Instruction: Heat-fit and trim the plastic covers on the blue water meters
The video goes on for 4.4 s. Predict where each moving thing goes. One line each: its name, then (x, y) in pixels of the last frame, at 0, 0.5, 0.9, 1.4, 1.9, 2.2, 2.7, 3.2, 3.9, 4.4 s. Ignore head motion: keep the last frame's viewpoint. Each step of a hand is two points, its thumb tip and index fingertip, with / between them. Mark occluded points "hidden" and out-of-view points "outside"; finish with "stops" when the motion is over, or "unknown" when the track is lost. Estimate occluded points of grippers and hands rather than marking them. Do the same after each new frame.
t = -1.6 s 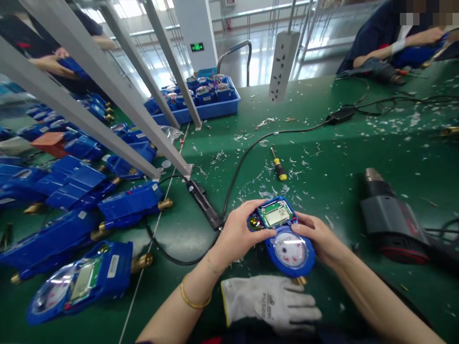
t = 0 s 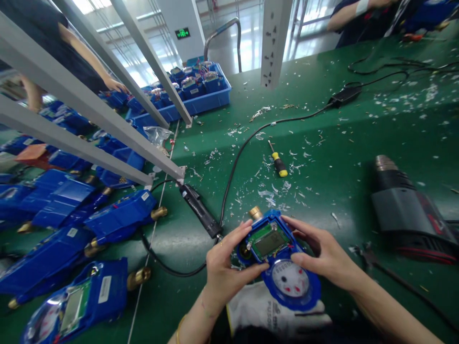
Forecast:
blue water meter with exposed display: (278, 260) (278, 252) (284, 249) (280, 245) (280, 243) (277, 245) (277, 238) (276, 238) (276, 234) (274, 232)
left hand: (264, 267)/(250, 230) (262, 249)/(249, 221) (266, 253)/(255, 219) (263, 278)/(259, 201) (266, 272)/(258, 205) (270, 272)/(256, 207) (276, 266)/(252, 206) (283, 266)/(248, 208) (270, 254)/(265, 208) (265, 248)/(260, 207)
right hand: (290, 254)/(279, 218) (286, 237)/(272, 216) (290, 232)/(274, 216) (283, 225)/(268, 219) (280, 222)/(272, 219) (305, 248)/(297, 236) (295, 265)/(279, 262) (287, 267)/(288, 271) (279, 251)/(291, 205) (279, 252)/(291, 207)

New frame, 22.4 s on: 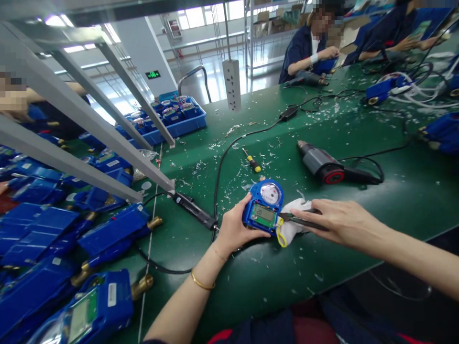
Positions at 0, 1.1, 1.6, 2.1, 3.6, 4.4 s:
blue water meter with exposed display: (265, 207) (267, 273) (264, 276) (264, 272) (261, 286) (256, 285)
black cutting pliers: (303, 220) (293, 249) (283, 245) (297, 254) (282, 268) (269, 267)
left hand: (269, 239)/(252, 196) (275, 230)/(272, 233) (269, 233)/(268, 236) (267, 234)/(267, 237) (258, 239)/(258, 245) (257, 240)/(260, 247)
right hand: (308, 224)/(294, 214) (317, 257)/(296, 248) (315, 246)/(304, 253) (314, 243)/(300, 248) (314, 244)/(290, 249) (310, 243)/(289, 252)

